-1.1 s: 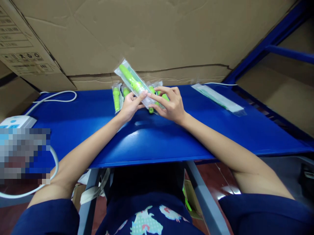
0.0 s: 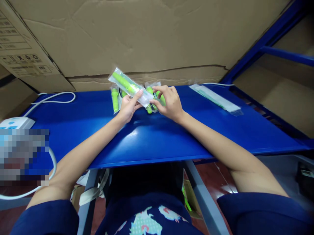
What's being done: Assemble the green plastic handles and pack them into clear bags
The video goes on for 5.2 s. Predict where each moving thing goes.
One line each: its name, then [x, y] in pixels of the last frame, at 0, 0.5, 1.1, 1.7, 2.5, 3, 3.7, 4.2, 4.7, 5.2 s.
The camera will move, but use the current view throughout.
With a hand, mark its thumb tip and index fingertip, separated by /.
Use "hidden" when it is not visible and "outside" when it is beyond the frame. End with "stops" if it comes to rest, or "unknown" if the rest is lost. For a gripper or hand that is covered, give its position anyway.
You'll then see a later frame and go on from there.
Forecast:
green handle packed in clear bag: [130, 87] [128, 86] [137, 90] [134, 80] [128, 82] [128, 83] [127, 81] [128, 80] [131, 82] [133, 83]
left hand: [143, 89]/[141, 92] [139, 89]/[137, 91] [144, 93]/[142, 95] [146, 104]/[142, 92] [147, 103]/[144, 89] [146, 101]/[143, 88] [149, 103]/[144, 87] [149, 109]/[146, 88] [151, 108]/[148, 89] [151, 109]/[148, 92]
right hand: [151, 101]/[149, 89] [150, 102]/[146, 92] [149, 107]/[145, 105] [148, 110]/[149, 109] [150, 105]/[149, 104] [146, 112]/[147, 107] [145, 109]/[150, 98] [147, 106]/[148, 95] [150, 101]/[152, 102] [150, 100]/[155, 104]

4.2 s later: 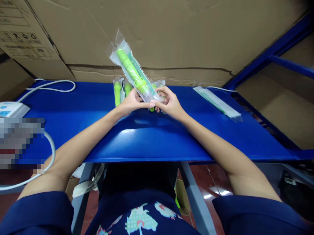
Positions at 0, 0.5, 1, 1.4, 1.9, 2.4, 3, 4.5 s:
green handle packed in clear bag: [134, 73] [136, 76] [138, 77] [139, 78] [140, 79] [139, 80] [139, 80] [136, 76]
left hand: [153, 106]/[151, 84] [155, 105]/[153, 86] [155, 106]/[153, 89] [156, 106]/[153, 91] [156, 105]/[153, 92] [156, 105]/[152, 93] [156, 106]/[153, 93] [156, 105]/[150, 92]
right hand: [151, 103]/[152, 92] [155, 98]/[156, 100] [155, 97]/[159, 102] [156, 97]/[160, 104] [156, 98]/[160, 105] [155, 97]/[159, 105] [155, 98]/[160, 105] [154, 98]/[156, 105]

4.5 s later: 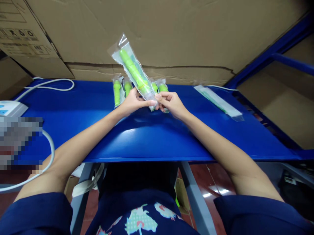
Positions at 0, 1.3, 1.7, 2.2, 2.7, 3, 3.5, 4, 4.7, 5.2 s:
green handle packed in clear bag: [136, 74] [138, 81] stops
left hand: [156, 104]/[151, 90] [155, 100]/[150, 90] [154, 97]/[149, 87] [153, 97]/[148, 86] [153, 97]/[149, 86] [152, 97]/[148, 84] [153, 96]/[149, 84] [152, 95]/[148, 86] stops
right hand: [155, 96]/[156, 104] [155, 97]/[157, 104] [166, 79]/[159, 94] [174, 76]/[174, 89] [169, 79]/[174, 90] [167, 92]/[170, 87] [166, 86]/[167, 84] [162, 89]/[163, 81] [163, 91]/[163, 81] [162, 93]/[163, 81]

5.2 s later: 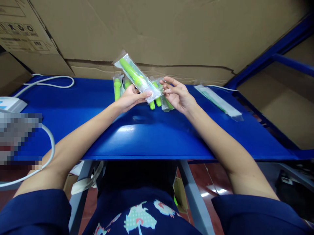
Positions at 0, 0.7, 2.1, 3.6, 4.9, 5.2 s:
green handle packed in clear bag: [137, 79] [132, 70] [148, 107] [144, 95] stops
left hand: [153, 93]/[148, 85] [155, 99]/[144, 77] [152, 104]/[158, 88] [162, 95]/[158, 102] [148, 98]/[148, 95] [149, 96]/[150, 92]
right hand: [162, 91]/[163, 79] [151, 92]/[151, 98] unknown

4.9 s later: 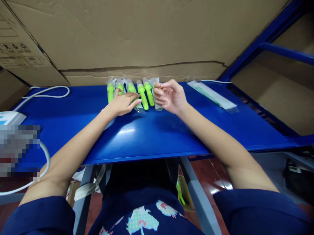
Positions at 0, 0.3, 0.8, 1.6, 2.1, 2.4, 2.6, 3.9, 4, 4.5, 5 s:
clear bag with white paper insert: [212, 95] [212, 95] [212, 95] [212, 95] [207, 94] [207, 94] [205, 94] [147, 85] [145, 83] [132, 89] hidden
left hand: [141, 100]/[141, 97] [141, 98]/[142, 94] [147, 98]/[149, 81] [144, 99]/[143, 89] [142, 98]/[139, 98] [142, 99]/[141, 95] [143, 98]/[142, 86] [115, 72]/[122, 78] [115, 73]/[119, 73] [147, 102]/[143, 79] [144, 98]/[141, 73]
right hand: [157, 76]/[160, 88] [158, 79]/[161, 89] [145, 96]/[145, 99] [187, 84]/[189, 84] [201, 93]/[207, 90] [196, 92]/[207, 88] [197, 89]/[206, 84] [159, 87]/[162, 85] [157, 88]/[159, 87] [142, 98]/[141, 95] [152, 92]/[150, 90]

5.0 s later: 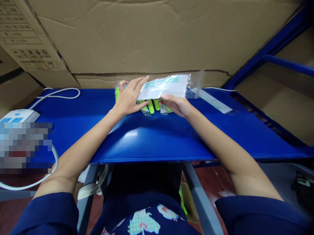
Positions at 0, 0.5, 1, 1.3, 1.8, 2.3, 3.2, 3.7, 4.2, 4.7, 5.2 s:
clear bag with white paper insert: [163, 87] [136, 82] [124, 96] [124, 96] [121, 97] [119, 98] [120, 99] stops
green plastic handle with grey tip: [151, 105] [147, 99] [150, 107] [151, 107] [151, 107] [152, 109] [153, 95] [159, 91] [166, 92] [153, 96] [150, 99]
left hand: [151, 102]/[149, 78] [138, 96]/[129, 81] [129, 96]/[127, 87] [139, 95]/[136, 87] [139, 100]/[137, 90] [139, 101]/[137, 94] [140, 102]/[139, 92] [141, 102]/[139, 88] [141, 101]/[139, 88] [143, 104]/[142, 90] [136, 102]/[144, 89]
right hand: [160, 96]/[157, 94] [148, 108]/[147, 106] [150, 105]/[154, 112] [156, 101]/[153, 102] [154, 99]/[144, 97] [152, 101]/[147, 101] [158, 97]/[159, 88] [164, 95]/[166, 84] [171, 96]/[177, 87] [156, 99]/[161, 94] [151, 91]/[158, 100]

